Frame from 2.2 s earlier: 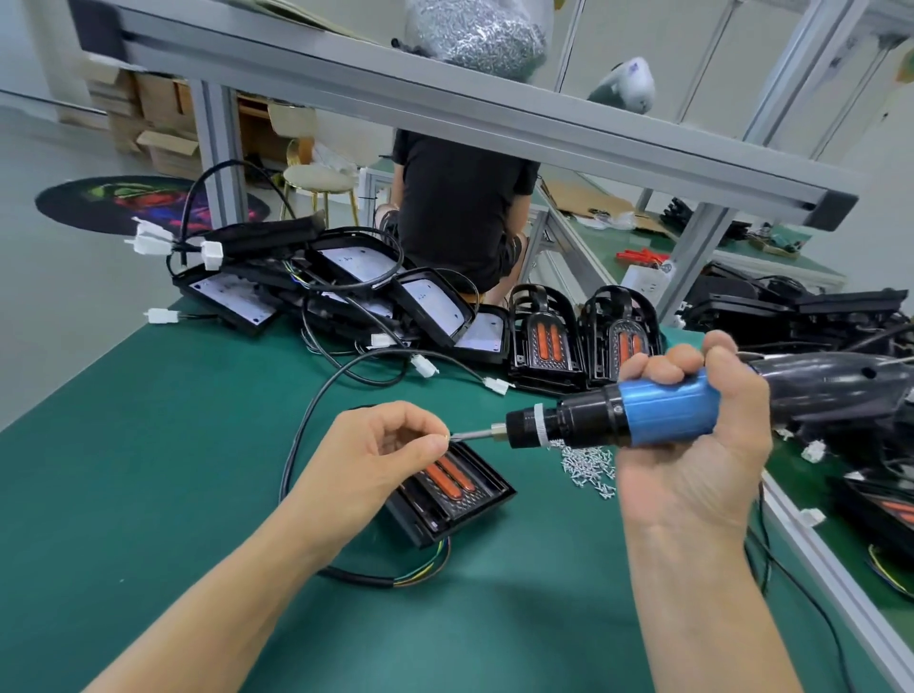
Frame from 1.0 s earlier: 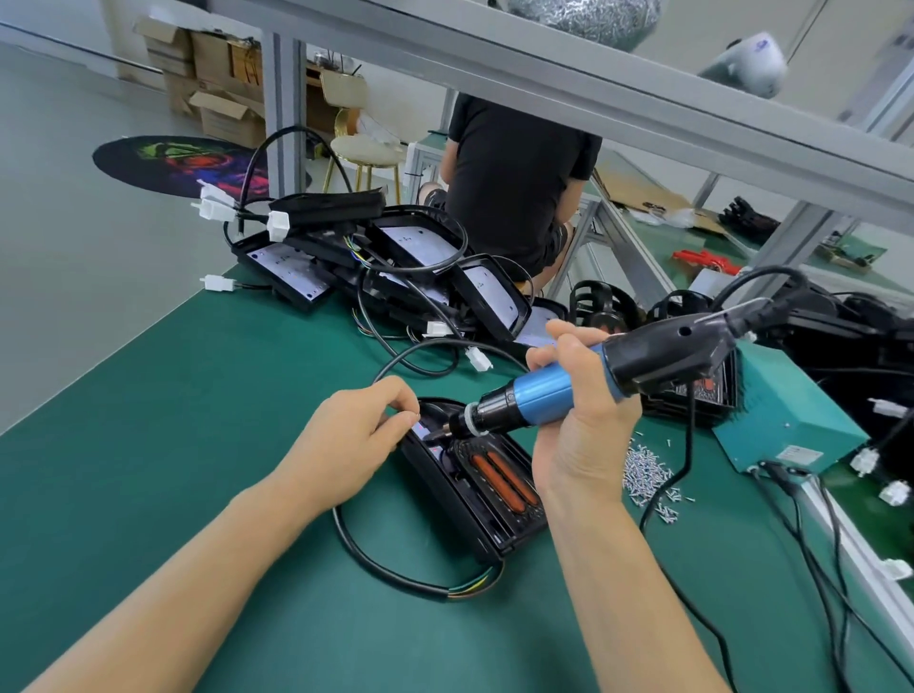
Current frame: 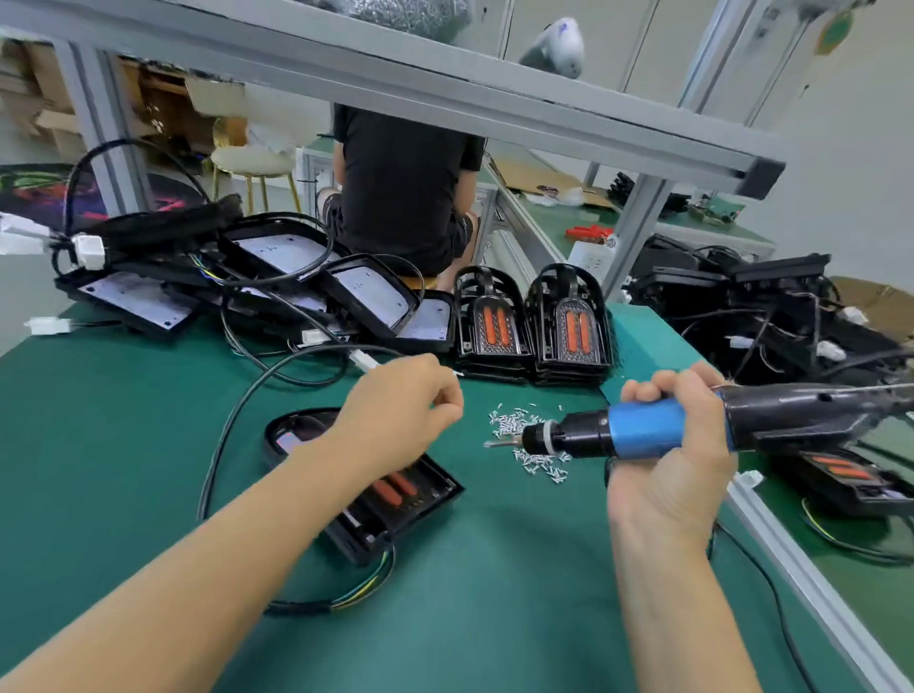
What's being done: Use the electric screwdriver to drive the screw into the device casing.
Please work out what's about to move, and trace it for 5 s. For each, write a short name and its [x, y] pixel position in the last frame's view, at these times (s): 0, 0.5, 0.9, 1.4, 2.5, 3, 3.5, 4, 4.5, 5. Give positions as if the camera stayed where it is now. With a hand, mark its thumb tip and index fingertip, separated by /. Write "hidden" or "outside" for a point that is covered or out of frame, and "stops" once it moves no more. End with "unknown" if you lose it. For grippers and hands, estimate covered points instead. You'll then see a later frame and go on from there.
blue and black electric screwdriver: [650, 427] [716, 460] [671, 466] [668, 471] [733, 466] [809, 443] [801, 437] [681, 436] [554, 442] [503, 457]
small silver screw: hidden hidden hidden hidden [547, 453] [577, 425] [565, 431] [458, 464] [375, 509] [355, 539]
left hand: [457, 398]/[457, 411] [493, 449]/[503, 454] [487, 456]/[500, 466] [489, 454]/[500, 465] [544, 454]/[545, 465] [573, 434]/[577, 436] [558, 430]/[570, 435] [462, 459]/[467, 464] [284, 411]/[256, 383] [334, 447]/[340, 437]
right hand: [667, 374]/[691, 370] [717, 409]/[752, 401] [666, 419]/[694, 417] [662, 422]/[686, 422] [728, 417]/[763, 420] [834, 388]/[852, 392] [833, 381]/[851, 382] [707, 382]/[712, 381] [567, 378]/[582, 360] [514, 385]/[536, 369]

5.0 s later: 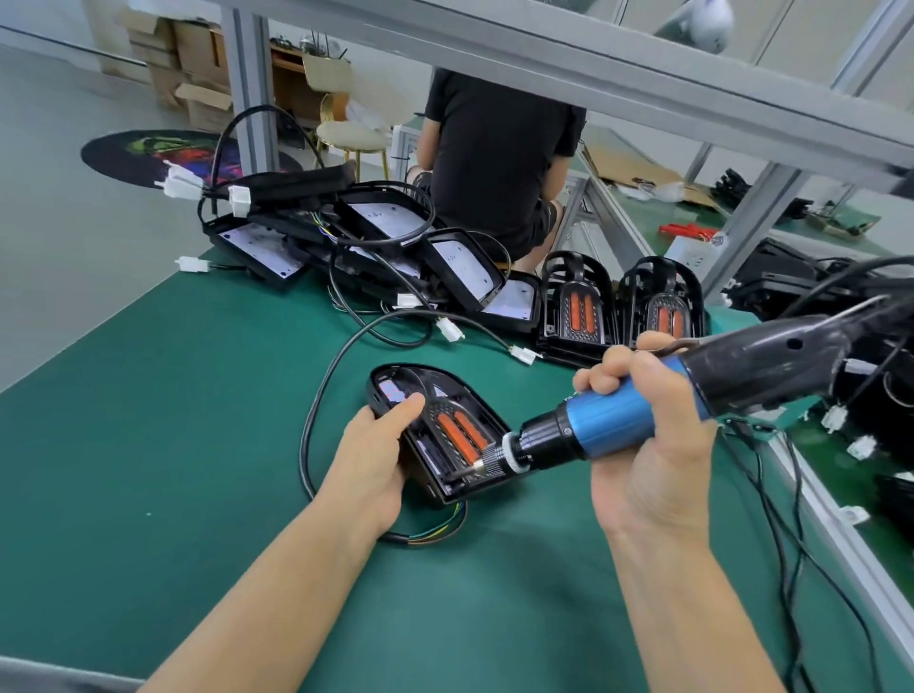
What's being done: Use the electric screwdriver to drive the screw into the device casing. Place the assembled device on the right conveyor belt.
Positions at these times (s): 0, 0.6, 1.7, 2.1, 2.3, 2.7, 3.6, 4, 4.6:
blue and black electric screwdriver: [617, 417] [597, 413] [860, 506] [784, 537] [772, 522] [774, 523] stops
assembled black lamp with orange strips: [446, 432] [453, 431] [451, 433] [451, 437] [452, 437] [452, 437] [442, 438] [435, 419] [453, 366]
left hand: [421, 402]/[424, 394] [418, 388]/[429, 389] [412, 393]/[429, 392] [407, 400]/[433, 396] [409, 400]/[437, 397] [407, 399]/[435, 399] [334, 383]/[345, 370] [356, 343]/[389, 314] [354, 263]/[399, 237]
right hand: [620, 360]/[645, 347] [600, 356]/[626, 348] [793, 424]/[809, 457] [708, 466]/[770, 505] [698, 464]/[756, 505] [663, 423]/[692, 420] [470, 463]/[471, 431] [474, 415]/[481, 407] [505, 369]/[513, 361]

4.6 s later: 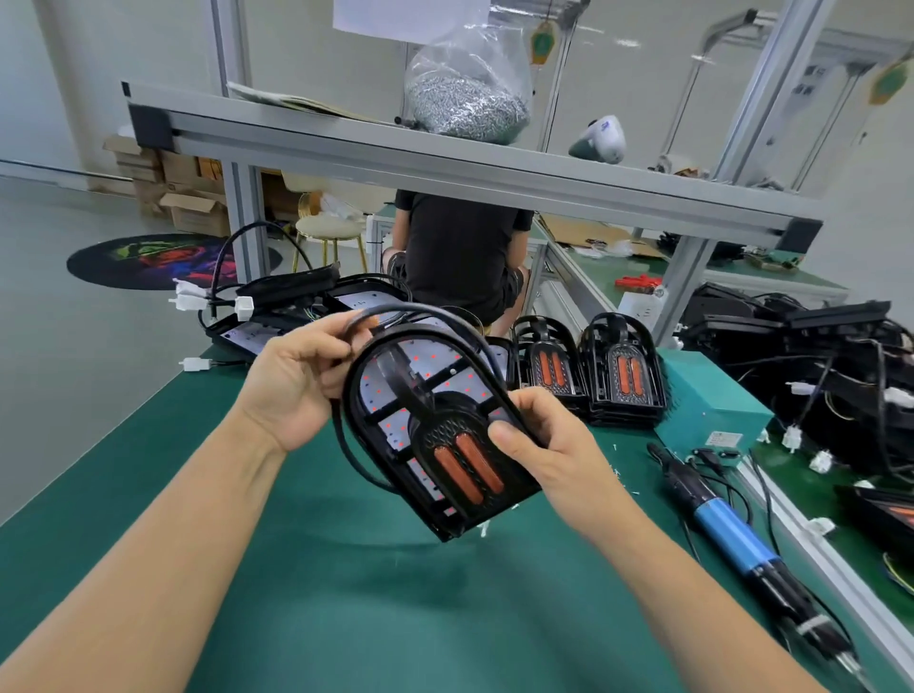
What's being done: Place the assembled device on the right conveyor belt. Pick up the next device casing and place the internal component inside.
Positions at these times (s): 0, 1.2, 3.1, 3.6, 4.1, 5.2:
assembled black lamp with orange strips: [440, 432] [894, 516] outside outside outside hidden
left hand: [350, 355]/[386, 331] [798, 518]/[817, 485] [682, 564]/[684, 510] [668, 547]/[659, 492] [557, 509]/[548, 458] [411, 401]/[416, 369]
right hand: [483, 429]/[490, 421] [912, 544]/[912, 506] outside [905, 531]/outside [592, 518]/[614, 470] [466, 488]/[476, 458]

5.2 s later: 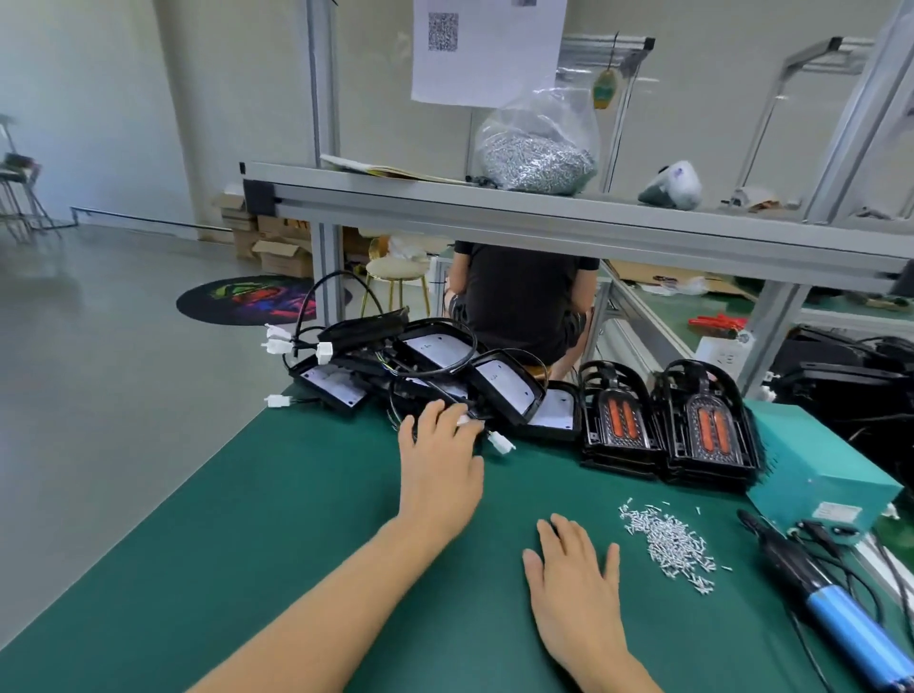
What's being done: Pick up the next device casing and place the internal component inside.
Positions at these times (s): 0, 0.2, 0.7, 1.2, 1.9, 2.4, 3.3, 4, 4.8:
black casing with white LED board and cable: [363, 333] [363, 333] [372, 328] [390, 321] [483, 431] [496, 516] [482, 517] [486, 515] [488, 511]
black insert with orange strips: [620, 413] [620, 413] [620, 413] [620, 413] [620, 413] [620, 413] [619, 413] [593, 386] [485, 516]
left hand: [475, 449]/[480, 416] [415, 367]/[417, 324] [351, 343]/[359, 318] [353, 348]/[366, 337] [418, 447]/[447, 449] [461, 488]/[487, 497] [445, 487]/[477, 494] [438, 480]/[477, 491] [422, 472]/[479, 480]
right hand: [530, 544]/[540, 511] [513, 505]/[524, 484] [411, 362]/[430, 355] [416, 311]/[428, 339] [511, 465]/[500, 448] [550, 510]/[531, 519] [613, 477]/[599, 458] [607, 461]/[590, 437] [494, 647]/[486, 647]

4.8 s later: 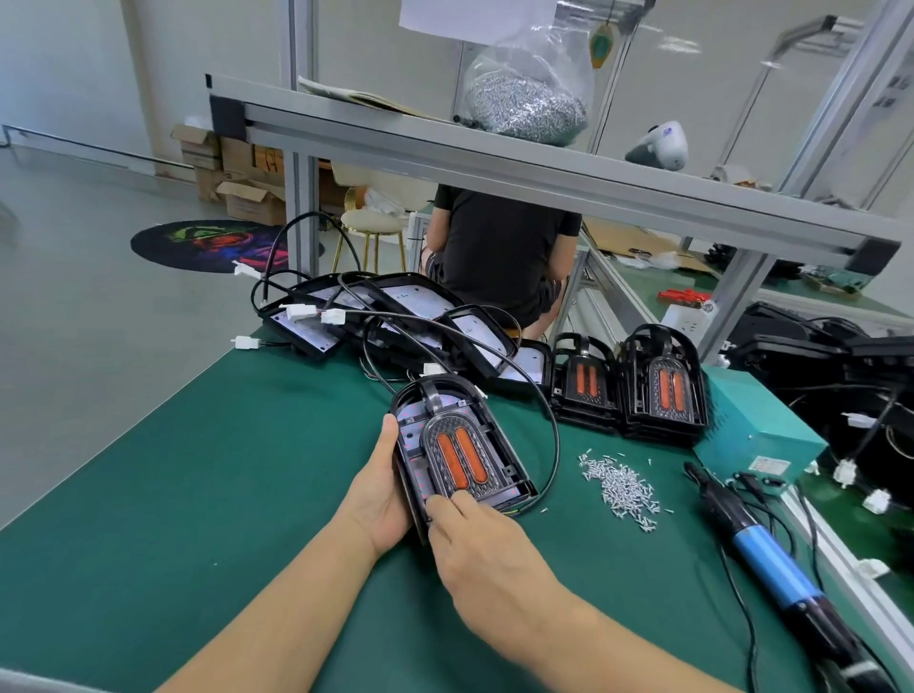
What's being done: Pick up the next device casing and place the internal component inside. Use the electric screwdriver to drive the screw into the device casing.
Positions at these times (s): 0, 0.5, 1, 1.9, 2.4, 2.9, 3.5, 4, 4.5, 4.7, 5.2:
blue and black electric screwdriver: [774, 566] [774, 566] [774, 566] [774, 566] [769, 560] [770, 564] [770, 556] [877, 470] [791, 431] [768, 426] [757, 427]
black casing with white LED board and cable: [457, 454] [449, 465] [468, 480] [481, 505] [501, 496] stops
black insert with orange strips: [457, 450] [455, 468] [475, 483] [503, 500] stops
left hand: [395, 415]/[451, 425] [421, 427]/[454, 433] [432, 443]/[447, 431] [397, 473]/[416, 438] [600, 477]/[607, 477] [558, 486]/[566, 496] [612, 479]/[616, 489] [552, 466]/[561, 452] [542, 471]/[553, 465] stops
right hand: [458, 569]/[450, 571] [487, 456]/[480, 419] [500, 450]/[502, 479] [651, 482]/[641, 474] [745, 559]/[773, 553] [742, 558]/[773, 540] [749, 573]/[772, 544] [828, 415]/[840, 421] [787, 374]/[803, 363] [761, 373]/[780, 361] [752, 375]/[770, 361]

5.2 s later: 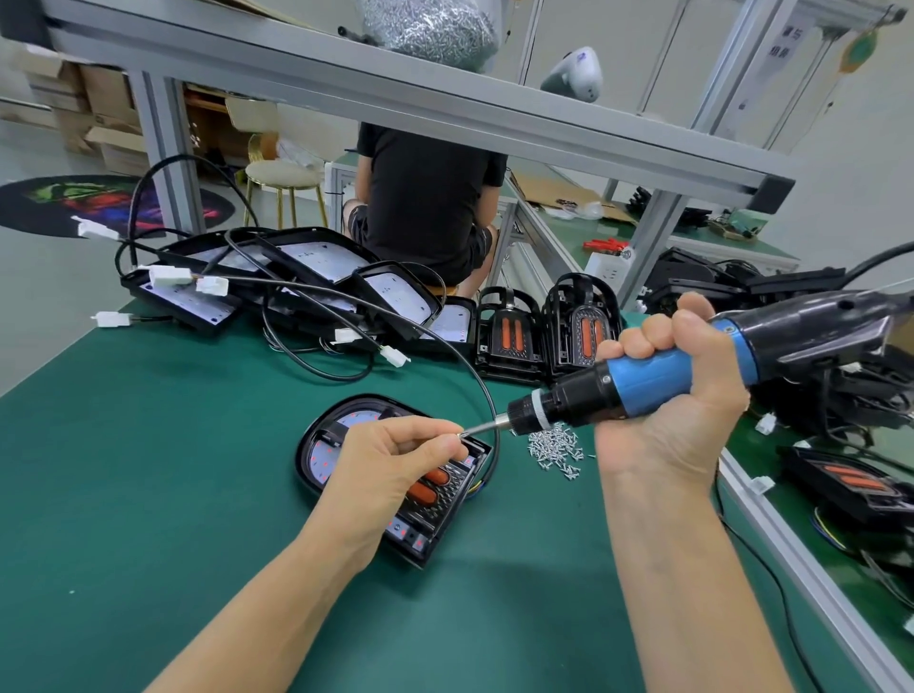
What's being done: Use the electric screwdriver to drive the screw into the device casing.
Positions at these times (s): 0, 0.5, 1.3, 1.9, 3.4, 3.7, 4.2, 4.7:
blue and black electric screwdriver: [665, 374] [655, 380] [592, 383] [549, 377] [540, 375] [642, 395] [748, 480] [800, 492]
small silver screw: [461, 434] [456, 431] [461, 454] [458, 457] [453, 469] hidden hidden hidden
left hand: [458, 441]/[469, 432] [449, 436]/[464, 433] [321, 411]/[305, 457] [334, 400]/[335, 404] [331, 406]/[334, 407] [329, 417]/[332, 414] [465, 378]/[471, 377] [532, 446]/[544, 450]
right hand: [662, 318]/[679, 302] [652, 328]/[669, 307] [577, 346]/[603, 319] [531, 344]/[551, 307] [516, 350]/[536, 311] [638, 344]/[677, 333] [740, 427]/[784, 427] [779, 432]/[827, 428]

